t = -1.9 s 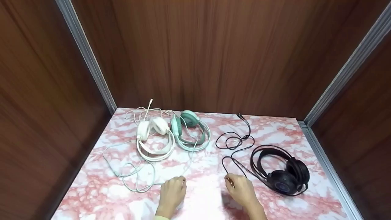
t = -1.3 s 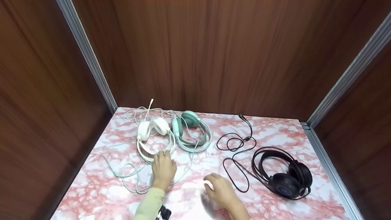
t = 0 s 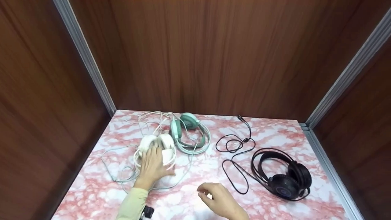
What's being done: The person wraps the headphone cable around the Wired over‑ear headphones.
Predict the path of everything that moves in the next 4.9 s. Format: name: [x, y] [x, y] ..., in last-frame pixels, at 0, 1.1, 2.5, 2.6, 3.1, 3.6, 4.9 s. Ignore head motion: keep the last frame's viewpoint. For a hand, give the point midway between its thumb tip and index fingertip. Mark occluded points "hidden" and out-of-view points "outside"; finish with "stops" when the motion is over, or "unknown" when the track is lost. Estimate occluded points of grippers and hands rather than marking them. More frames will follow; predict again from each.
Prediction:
white wired headphones: [155, 152] [147, 151] [198, 175] [195, 178] [197, 180] [193, 151] [154, 141]
left hand: [170, 153] [131, 160] [176, 173] [174, 173] [176, 172] [175, 163] [136, 155]
right hand: [200, 191] [234, 195] [226, 160] [241, 151] [232, 142] unknown

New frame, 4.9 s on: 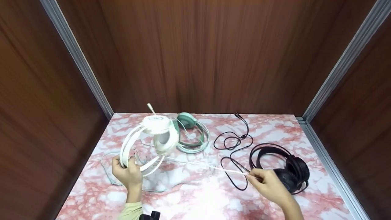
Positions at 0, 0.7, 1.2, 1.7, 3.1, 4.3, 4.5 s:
white wired headphones: [150, 141] [144, 141] [142, 139] [157, 155] [172, 131] [139, 135] [133, 133]
left hand: [133, 156] [128, 154] [125, 152] [145, 142] [161, 144] [123, 151] [118, 151]
right hand: [250, 177] [279, 166] [293, 171] [295, 149] [233, 159] [256, 176] [265, 175]

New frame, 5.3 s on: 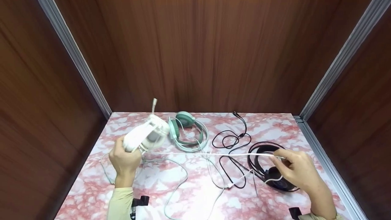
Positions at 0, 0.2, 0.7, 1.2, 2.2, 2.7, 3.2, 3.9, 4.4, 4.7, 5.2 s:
white wired headphones: [147, 136] [160, 144] [176, 165] [182, 177] [191, 151] [186, 135] [185, 134] [139, 136] [152, 134] [167, 150] [182, 176]
left hand: [134, 140] [148, 138] [165, 151] [169, 157] [170, 146] [165, 147] [162, 145] [125, 151] [138, 140] [156, 141] [171, 155]
right hand: [273, 156] [277, 146] [279, 126] [276, 122] [234, 146] [232, 165] [235, 169] [244, 176] [249, 164] [250, 152] [248, 136]

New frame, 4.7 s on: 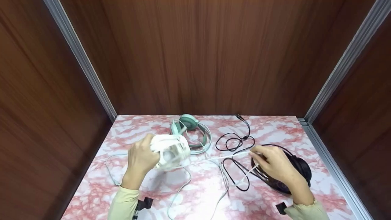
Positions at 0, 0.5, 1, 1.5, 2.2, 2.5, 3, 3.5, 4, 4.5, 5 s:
white wired headphones: [170, 151] [185, 177] [197, 177] [192, 146] [161, 142] [155, 143] [154, 146] [175, 157] [188, 184] [200, 184] [200, 154]
left hand: [159, 142] [174, 156] [173, 162] [174, 155] [145, 157] [140, 156] [139, 154] [163, 146] [176, 160] [173, 161] [180, 155]
right hand: [253, 153] [250, 137] [234, 146] [223, 162] [233, 172] [241, 173] [248, 175] [249, 164] [244, 151] [232, 150] unknown

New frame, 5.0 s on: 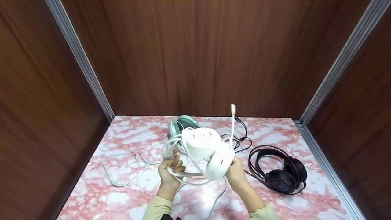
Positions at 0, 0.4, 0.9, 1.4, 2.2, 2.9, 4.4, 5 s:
white wired headphones: [199, 154] [200, 156] [205, 168] [199, 182] [192, 184] [153, 144] [150, 137] [151, 137]
left hand: [179, 154] [180, 161] [187, 173] [189, 166] [182, 174] [144, 140] [140, 138] [169, 175]

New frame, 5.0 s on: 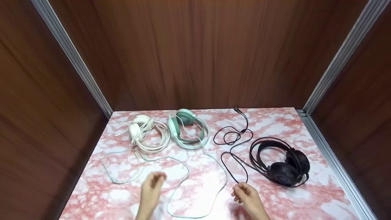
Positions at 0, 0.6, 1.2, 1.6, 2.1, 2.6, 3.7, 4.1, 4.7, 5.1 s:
black wired headphones: [281, 163] [281, 163] [281, 163] [281, 163] [275, 157] [241, 168] [212, 170] [197, 164] [198, 157] [190, 153]
left hand: [167, 172] [202, 186] [208, 185] [207, 185] [207, 182] [205, 169] [192, 172] [174, 169] [172, 168] [171, 171]
right hand: [236, 186] [223, 185] [259, 144] [255, 155] [253, 143] [221, 168] [197, 192] unknown

